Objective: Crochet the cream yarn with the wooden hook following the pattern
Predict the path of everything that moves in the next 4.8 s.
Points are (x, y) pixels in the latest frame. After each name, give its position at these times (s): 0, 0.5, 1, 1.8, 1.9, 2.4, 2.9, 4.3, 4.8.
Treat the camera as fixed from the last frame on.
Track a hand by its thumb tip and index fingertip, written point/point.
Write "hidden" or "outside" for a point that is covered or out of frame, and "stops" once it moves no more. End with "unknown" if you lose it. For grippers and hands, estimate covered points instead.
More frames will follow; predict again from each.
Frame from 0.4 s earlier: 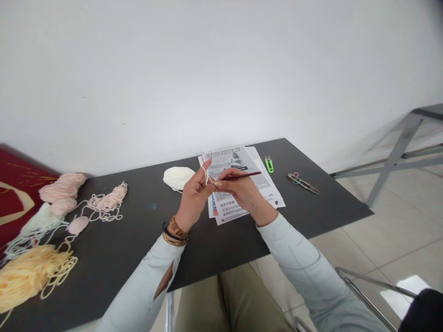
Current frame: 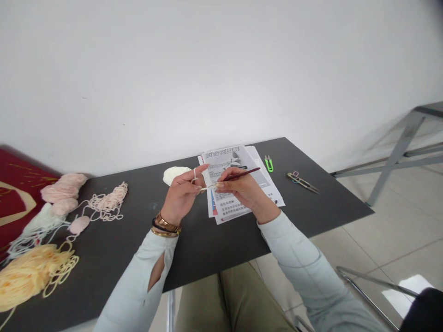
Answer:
dark wooden crochet hook: (237, 177) (235, 177) (235, 179) (231, 178) (229, 177) (231, 176) (225, 176) (237, 177) (236, 188)
left hand: (201, 187)/(208, 166) (219, 194)/(222, 166) (214, 187)/(212, 160) (209, 186)/(206, 158) (208, 186)/(206, 159) (206, 184)/(205, 160) (197, 188)/(205, 159) (197, 193)/(211, 165) (197, 188)/(206, 160)
right hand: (219, 185)/(223, 180) (217, 189)/(220, 183) (216, 186)/(217, 181) (220, 176)/(220, 177) (219, 176)/(220, 178) (221, 173)/(223, 176) (221, 175)/(219, 174) (231, 179)/(229, 179) (224, 189)/(221, 188)

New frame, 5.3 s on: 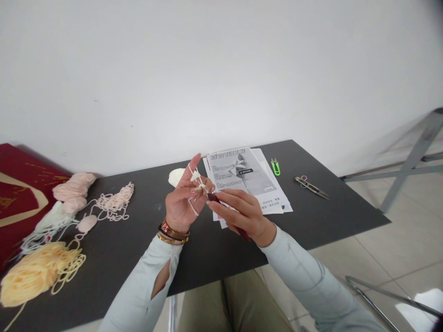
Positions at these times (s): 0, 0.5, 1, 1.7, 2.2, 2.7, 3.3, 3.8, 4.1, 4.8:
dark wooden crochet hook: (224, 210) (225, 209) (219, 209) (247, 191) (244, 179) (234, 178) (231, 179) stops
cream yarn strand with stitches: (201, 186) (201, 183) (203, 182) (204, 185) (207, 190) (206, 185) (209, 183) (211, 181) (210, 184) (210, 180)
left hand: (201, 190)/(200, 155) (203, 187)/(190, 150) (204, 186)/(189, 150) (202, 189)/(198, 154) (203, 189)/(206, 159) (210, 188)/(209, 161) (214, 184)/(207, 160) (216, 184)/(209, 160) (213, 185)/(212, 165) (217, 182)/(203, 160)
right hand: (222, 216)/(208, 210) (222, 210)/(209, 202) (218, 212)/(203, 204) (235, 191)/(228, 186) (245, 174)/(237, 178) (234, 173)/(229, 174) (230, 175)/(231, 176) (229, 174)/(229, 175) stops

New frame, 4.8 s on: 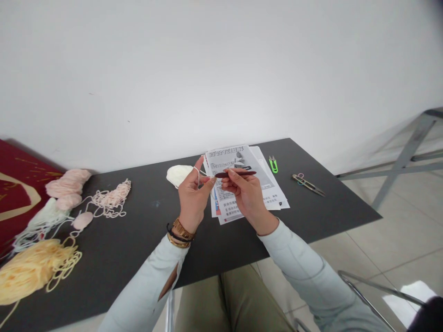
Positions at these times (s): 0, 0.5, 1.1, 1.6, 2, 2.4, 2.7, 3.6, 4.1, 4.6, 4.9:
dark wooden crochet hook: (230, 174) (227, 187) (234, 175) (233, 174) (236, 175) (237, 176) (236, 176) (237, 175) (237, 174) (233, 173) (232, 174)
cream yarn strand with stitches: (210, 177) (205, 181) (202, 177) (199, 180) (202, 182) (203, 185) (202, 186) (205, 190) (206, 189) (210, 180) (211, 179)
left hand: (217, 179)/(202, 157) (209, 179)/(211, 164) (206, 178)/(203, 155) (204, 182)/(205, 159) (205, 186)/(206, 162) (208, 189)/(209, 164) (207, 189)/(209, 165) (210, 193)/(214, 170) (211, 194)/(215, 179) (217, 182)/(214, 164) (217, 183)/(216, 165)
right hand: (230, 171)/(227, 171) (224, 190)/(217, 186) (233, 174)/(232, 170) (236, 173)/(234, 170) (237, 175)/(235, 173) (239, 173)/(236, 173) (238, 174)/(236, 173) (240, 171)/(237, 172) (241, 167)/(238, 171) (232, 169)/(233, 173) (233, 169)/(234, 174)

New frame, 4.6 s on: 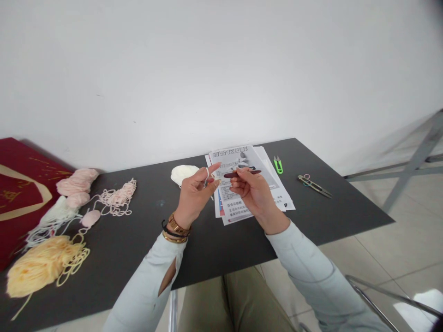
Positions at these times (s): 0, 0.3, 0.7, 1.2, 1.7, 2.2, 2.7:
cream yarn strand with stitches: (214, 180) (215, 179) (213, 183) (210, 184) (211, 187) stops
left hand: (221, 182)/(218, 164) (221, 183)/(220, 165) (220, 184)/(219, 164) (218, 187)/(220, 163) (219, 192)/(222, 165) stops

